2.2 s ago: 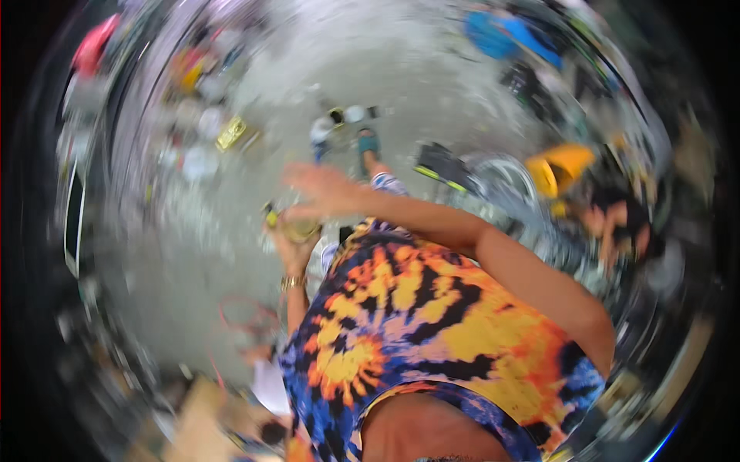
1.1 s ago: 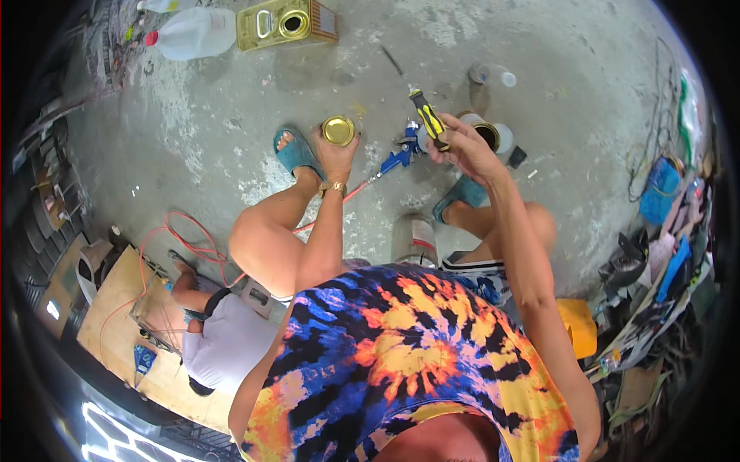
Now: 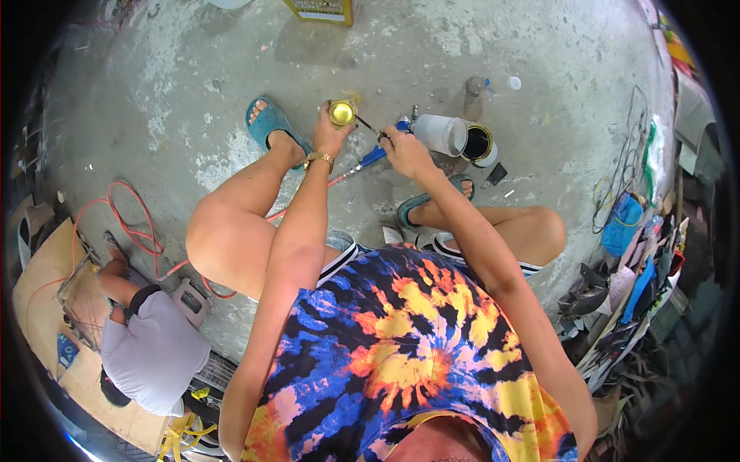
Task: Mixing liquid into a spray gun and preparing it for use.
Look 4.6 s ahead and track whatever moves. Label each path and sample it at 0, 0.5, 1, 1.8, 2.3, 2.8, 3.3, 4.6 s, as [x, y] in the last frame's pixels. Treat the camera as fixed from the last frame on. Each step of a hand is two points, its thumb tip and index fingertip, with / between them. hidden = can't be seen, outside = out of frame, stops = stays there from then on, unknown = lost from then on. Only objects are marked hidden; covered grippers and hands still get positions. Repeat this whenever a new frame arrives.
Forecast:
yellow and black screwdriver: [378, 134] [378, 135] [379, 137] [383, 130] [378, 134] [364, 119] [371, 129] [362, 123]
right hand: [384, 140]/[387, 134] [385, 135]/[388, 138] [386, 142]/[384, 134] [387, 137]/[383, 126] [386, 145]/[383, 133] [376, 138]/[379, 136] [378, 141]/[375, 131] [369, 134]/[372, 130]

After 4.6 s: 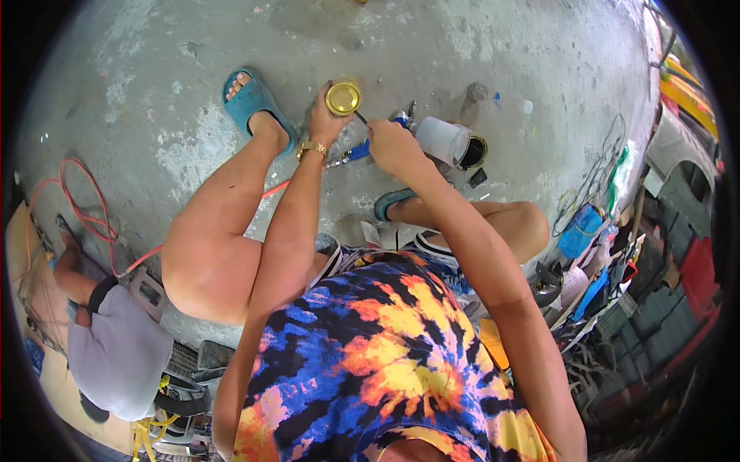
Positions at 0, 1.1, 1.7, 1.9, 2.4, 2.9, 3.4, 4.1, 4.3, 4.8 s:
small gold can with yellow label: [343, 98] [346, 95] [346, 100] [347, 96] [342, 115] [338, 106] [349, 89] [397, 136] [361, 100] [341, 114]
yellow and black screwdriver: [365, 124] [378, 130] [375, 139] [372, 134] [369, 159] [367, 156] [429, 136] [430, 153] [416, 126] [383, 144]
left hand: [354, 116]/[332, 84] [360, 109]/[331, 76] [362, 112]/[334, 85] [360, 107]/[333, 81] [355, 127]/[328, 97] [352, 118]/[323, 91] [359, 100]/[343, 73] [405, 147]/[358, 101] [373, 115]/[347, 76] [349, 134]/[333, 91]
right hand: [373, 138]/[374, 132] [385, 149]/[384, 131] [376, 154]/[377, 137] [375, 155]/[377, 137] [374, 179]/[375, 158] [368, 177]/[370, 158] [425, 159]/[423, 141] [419, 157]/[415, 143] [405, 144]/[414, 129] [390, 159]/[388, 139]

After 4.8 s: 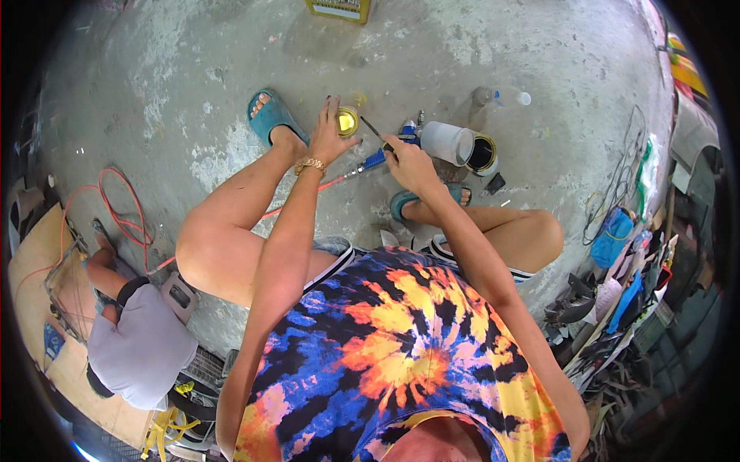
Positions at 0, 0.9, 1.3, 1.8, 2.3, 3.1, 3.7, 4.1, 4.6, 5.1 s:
small gold can with yellow label: [347, 120] [348, 120] [347, 121] [347, 122] [345, 120] [344, 121] [344, 120] [347, 123] [339, 122] [359, 73]
yellow and black screwdriver: [383, 141] [371, 130] [367, 128] [381, 136] [381, 138] [372, 134] [380, 142] [374, 143] [368, 141] hidden
left hand: [356, 138]/[337, 100] [362, 133]/[335, 106] [359, 136]/[336, 106] [357, 136]/[336, 106] [357, 136]/[336, 105] [356, 136]/[334, 106] [355, 136]/[334, 105] [357, 140]/[337, 108] [349, 138]/[330, 106] [368, 85]/[341, 56]
right hand: [390, 154]/[387, 137] [387, 150]/[383, 140] [383, 146]/[380, 138] [393, 151]/[383, 136] [389, 153]/[383, 138] [386, 153]/[381, 136] [388, 157]/[383, 140] [387, 161]/[383, 147] [376, 156]/[372, 141] [404, 147]/[406, 147]

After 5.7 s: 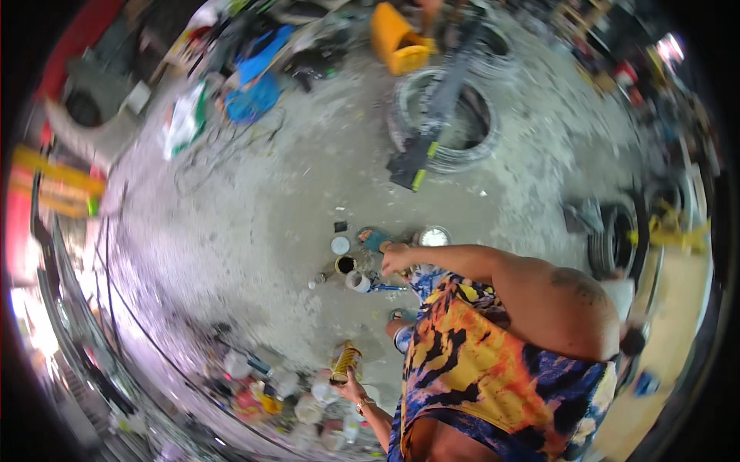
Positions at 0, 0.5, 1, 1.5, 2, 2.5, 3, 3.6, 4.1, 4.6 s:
small gold can with yellow label: [345, 363] [416, 303] [492, 222] [547, 151] [551, 87] [570, 57] [576, 55] [580, 23] [591, 33] [580, 19]
yellow and black screwdriver: hidden [535, 283] [570, 272] [660, 161] [685, 86] [667, 59] [645, 53] [619, 95] [620, 66] [595, 46]
left hand: [348, 367]/[332, 374] [364, 353]/[339, 353] [488, 240]/[461, 235] [546, 156]/[527, 146] [553, 93]/[534, 80] [570, 59]/[558, 51] [575, 60]/[569, 53] [580, 25]/[574, 21] [592, 35]/[585, 30] [580, 22]/[575, 18]
right hand: [383, 274]/[385, 271] [531, 293]/[532, 294] [565, 279]/[568, 285] [663, 156]/[660, 159] unknown

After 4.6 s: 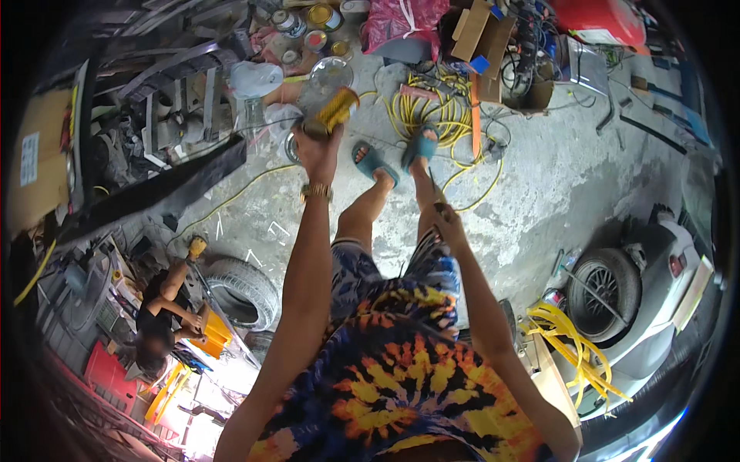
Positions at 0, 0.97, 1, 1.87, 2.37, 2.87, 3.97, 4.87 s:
small gold can with yellow label: [331, 113] [354, 41] [349, 37] [349, 37] hidden hidden hidden hidden
small gold can with yellow label: [340, 50] [340, 50] [333, 44] [375, 210] [373, 276] [382, 302] [287, 355] [238, 372]
yellow and black screwdriver: [439, 199] [428, 126] [428, 125] [473, 152] hidden hidden hidden [164, 360]
left hand: [338, 126]/[309, 119] [359, 46]/[332, 35] [361, 49]/[334, 38] [375, 225]/[346, 211] [373, 330]/[356, 331] [364, 349]/[366, 352] [256, 385]/[265, 388] [218, 392]/[223, 395]
right hand: [433, 212]/[434, 205] [428, 130]/[422, 128] [429, 130]/[423, 128] [467, 150]/[465, 148] [505, 185]/[510, 190] [428, 222]/[435, 219] [192, 305]/[192, 303] [167, 363]/[167, 361]

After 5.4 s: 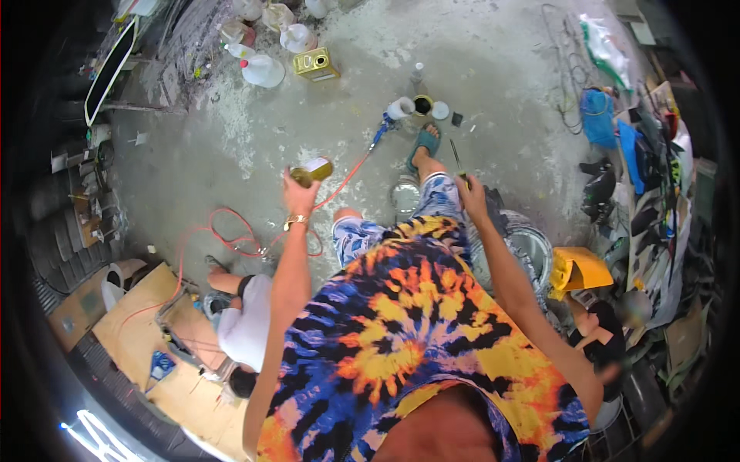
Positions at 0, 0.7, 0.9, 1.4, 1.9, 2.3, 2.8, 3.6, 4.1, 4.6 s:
small gold can with yellow label: [311, 172] [356, 102] [361, 106] [358, 111] [358, 112] [363, 107] [363, 113] [356, 122] [359, 117] [421, 97]
yellow and black screwdriver: [461, 171] [378, 92] [378, 100] [374, 109] [369, 110] [379, 108] [379, 116] [380, 111] [390, 110] [404, 110]
round gold can lid: hidden [355, 107] [359, 111] [357, 113] [358, 114] [363, 110] [362, 117] [339, 118] stops
left hand: [316, 174]/[289, 163] [361, 108]/[349, 99] [365, 112]/[353, 100] [362, 116]/[347, 104] [360, 117]/[350, 107] [364, 113]/[355, 102] [363, 120]/[355, 112] [344, 121]/[336, 120] [350, 122]/[349, 117] [396, 118]/[388, 104]
right hand: [458, 173]/[460, 176] [382, 98]/[385, 96] [382, 105]/[385, 102] [377, 113]/[379, 110] [374, 114]/[375, 111] [384, 110]/[382, 111] [383, 120]/[381, 116] [380, 120]/[375, 113] [367, 115]/[365, 100] [415, 102]/[422, 81]

